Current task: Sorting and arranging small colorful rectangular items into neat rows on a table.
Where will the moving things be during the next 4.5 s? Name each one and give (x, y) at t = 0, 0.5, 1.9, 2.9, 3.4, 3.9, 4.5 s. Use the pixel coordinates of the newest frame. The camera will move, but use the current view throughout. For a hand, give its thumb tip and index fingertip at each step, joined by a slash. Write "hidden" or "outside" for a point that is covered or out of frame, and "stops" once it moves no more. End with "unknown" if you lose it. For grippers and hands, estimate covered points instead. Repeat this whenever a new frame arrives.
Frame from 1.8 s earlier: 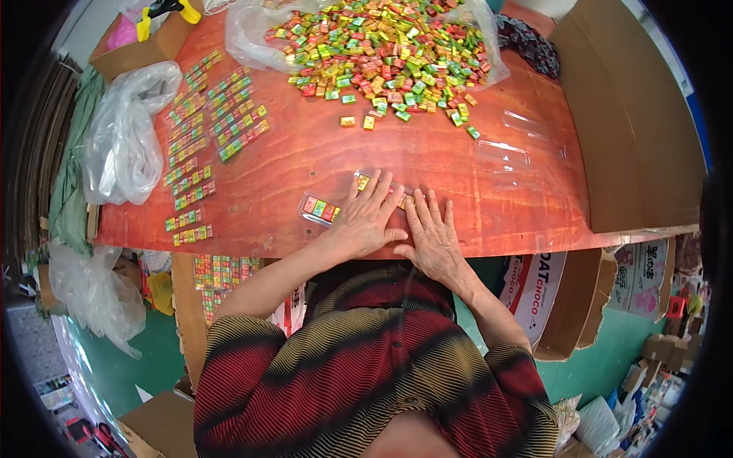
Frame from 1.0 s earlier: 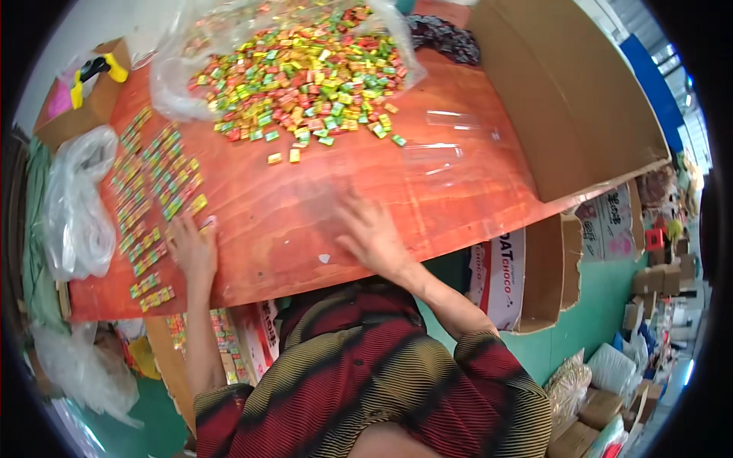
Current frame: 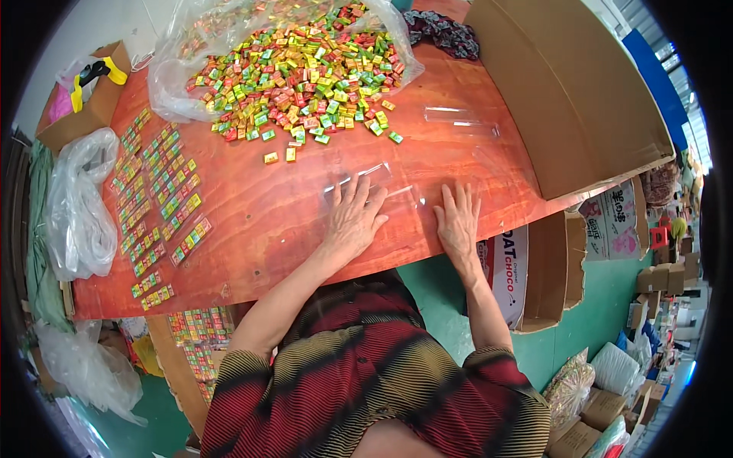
clear plastic tray: (392, 203) (338, 229) (307, 239) stops
clear plastic tray: (357, 181) (333, 196) hidden hidden hidden hidden hidden
left hand: (384, 220)/(382, 191) (343, 250)/(343, 230) (254, 135)/(237, 119) (302, 185)/(297, 178) (303, 187)/(299, 171) (325, 185)/(316, 168) (305, 191)/(297, 180)
right hand: (441, 206)/(447, 184) (373, 243)/(370, 228) (280, 168)/(269, 143) (312, 175)/(307, 170) (315, 184)/(312, 175) (337, 173)/(334, 162) (316, 182)/(309, 173)

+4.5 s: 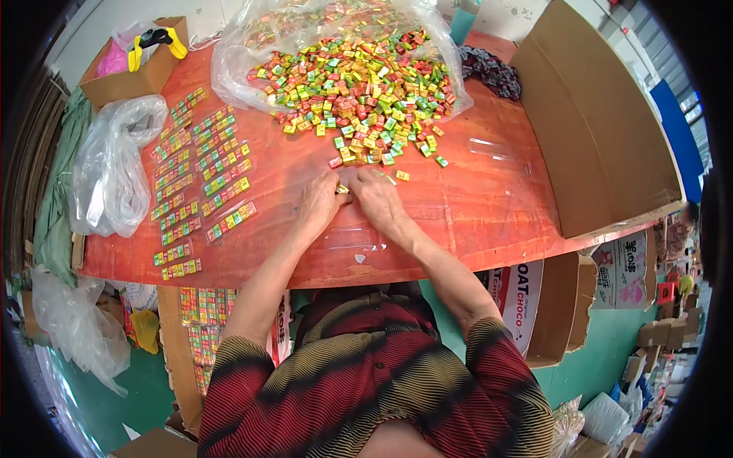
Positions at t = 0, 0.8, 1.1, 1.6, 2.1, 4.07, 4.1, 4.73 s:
left hand: (346, 198)/(340, 186) (364, 195)/(357, 176) (375, 191)/(370, 175) (367, 192)/(365, 178) (371, 196)/(366, 174) (376, 196)/(373, 180) (376, 195)/(374, 180) (369, 193)/(368, 175)
right hand: (360, 191)/(354, 181) (381, 186)/(382, 180) (395, 188)/(393, 181) (379, 172)/(384, 166) (399, 179)/(396, 170) (398, 187)/(395, 178) (398, 187)/(395, 178) (387, 192)/(386, 176)

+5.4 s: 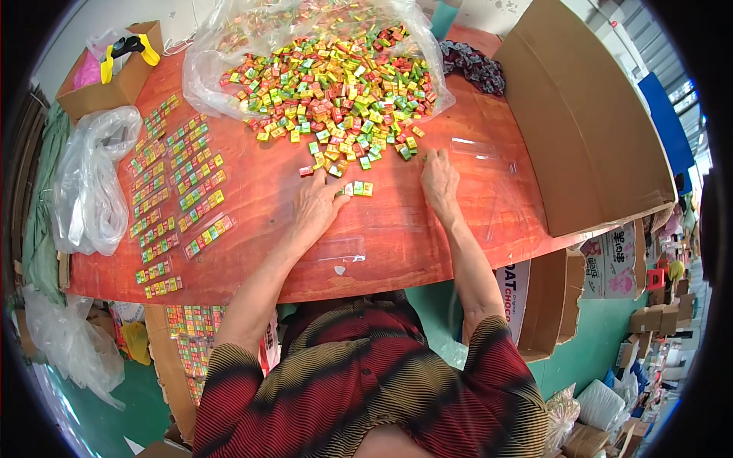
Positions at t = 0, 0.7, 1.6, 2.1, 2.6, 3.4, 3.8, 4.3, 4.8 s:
clear plastic tray: (332, 250) (332, 250) (332, 250) (332, 250) (332, 250) (321, 248) (307, 254) (251, 260) (250, 263)
clear plastic tray: hidden hidden hidden hidden hidden (401, 216) (400, 217) (379, 240) (379, 240)
green wrapped candy: (359, 188) (359, 188) (360, 191) (352, 191) (360, 186) (334, 244) hidden hidden hidden
yellow wrapped candy: (368, 189) (368, 189) (363, 190) (360, 190) (354, 209) (343, 244) hidden hidden hidden
left hand: (348, 200)/(348, 182) (349, 199)/(349, 181) (348, 205)/(347, 181) (338, 205)/(342, 182) (348, 198)/(345, 181) (332, 277)/(316, 244) (340, 283)/(331, 246) (287, 265)/(274, 244) (316, 192)/(316, 180)
right hand: (428, 162)/(430, 161) (403, 133)/(411, 131) (373, 206)/(367, 180) (371, 204)/(365, 179) (368, 196)/(363, 179) (347, 281)/(351, 246) (393, 237)/(391, 219) (333, 178)/(327, 166) (378, 176)/(375, 171)

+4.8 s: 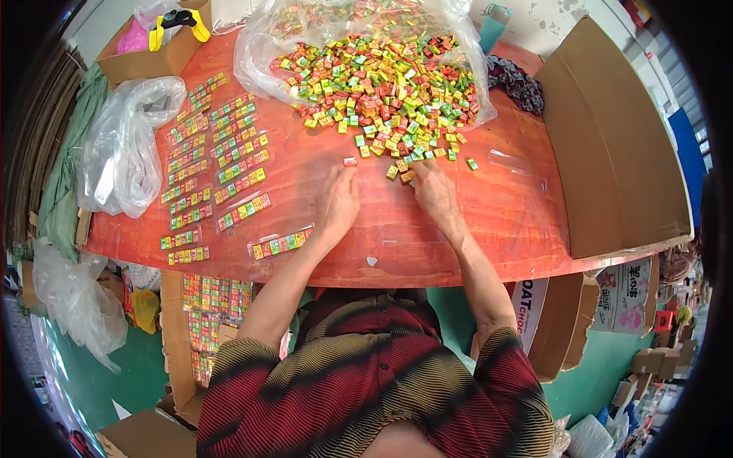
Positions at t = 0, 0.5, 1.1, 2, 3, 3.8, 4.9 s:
red wrapped candy: (349, 161) (349, 161) (349, 161) (375, 174) hidden hidden hidden
yellow wrapped candy: hidden hidden (380, 179) (385, 181) (402, 183) (404, 186) (408, 185)
left hand: (356, 185)/(357, 173) (386, 188)/(387, 174) (333, 178)/(334, 161) (365, 183)/(363, 165) (398, 196)/(402, 176) (401, 197)/(404, 179) (405, 194)/(407, 180)
right hand: (417, 177)/(414, 172) (406, 182)/(409, 174) (390, 182)/(385, 163) (401, 173)/(405, 166) (421, 191)/(419, 179) (439, 175)/(440, 171) (419, 199)/(423, 178)

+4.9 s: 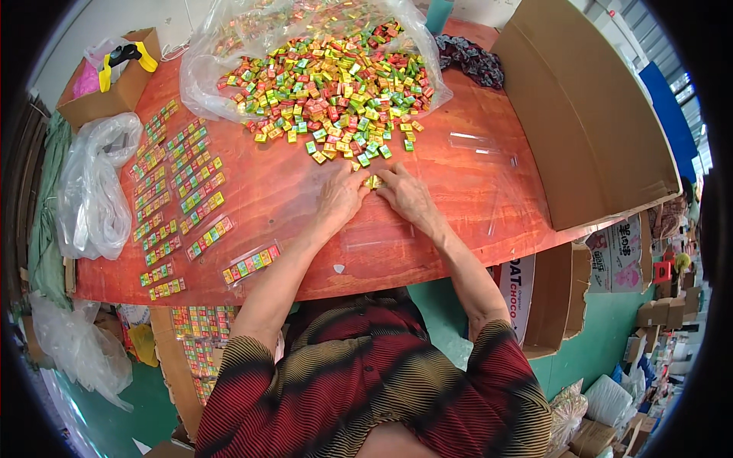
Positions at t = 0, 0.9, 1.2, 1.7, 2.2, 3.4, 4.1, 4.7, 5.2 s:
clear plastic tray: (251, 263) (251, 263) (251, 263) (251, 263) (251, 263) (251, 263) (249, 251) (218, 254) (218, 255)
clear plastic tray: (379, 236) (379, 236) (379, 236) (379, 236) (379, 236) (373, 231) (273, 267) (249, 263) (248, 268)
clear plastic tray: hidden hidden hidden hidden hidden hidden hidden (493, 198) (376, 211)
left hand: (367, 191)/(367, 176) (361, 202)/(360, 179) (367, 200)/(368, 182) (353, 198)/(355, 176) (350, 201)/(353, 183) (381, 263)/(365, 227) (297, 280)/(269, 251) (267, 276)/(246, 253) (386, 247)/(390, 215)
right hand: (382, 194)/(383, 172) (382, 127)/(385, 115) (395, 139)/(400, 128) (369, 202)/(368, 173) (373, 202)/(364, 180) (385, 273)/(398, 227) (297, 295)/(287, 259) (481, 191)/(492, 176) (468, 172)/(468, 160)

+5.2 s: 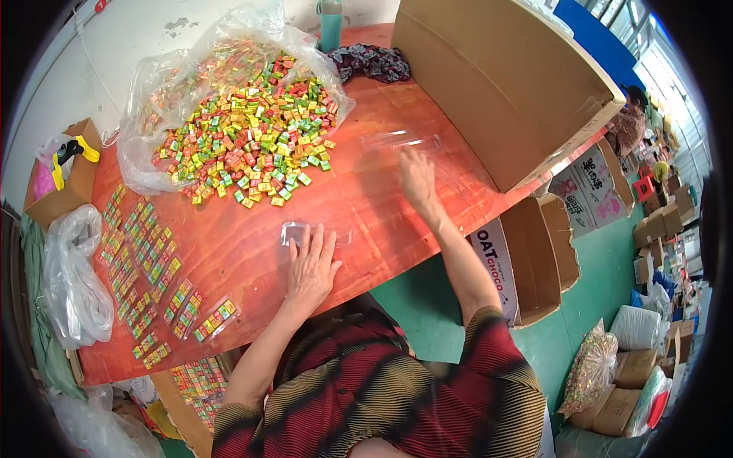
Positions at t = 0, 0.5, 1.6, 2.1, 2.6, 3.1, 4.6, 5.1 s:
clear plastic tray: (400, 142) (400, 142) (381, 154) (385, 169) (396, 170) stops
clear plastic tray: (316, 236) (301, 254) hidden (298, 260) (292, 261) (288, 247) (289, 284) (289, 284)
clear plastic tray: hidden (359, 202) (349, 208) (349, 208) (349, 208) (356, 209) (311, 281) (311, 281)
left hand: (337, 267)/(330, 236) (323, 270)/(317, 253) unknown
right hand: (397, 170)/(393, 159) (357, 221)/(357, 217) (389, 156)/(390, 160) (418, 173)/(413, 171) (453, 210)/(443, 201) (360, 221)/(354, 215) (312, 253)/(302, 246) (277, 239)/(281, 224)

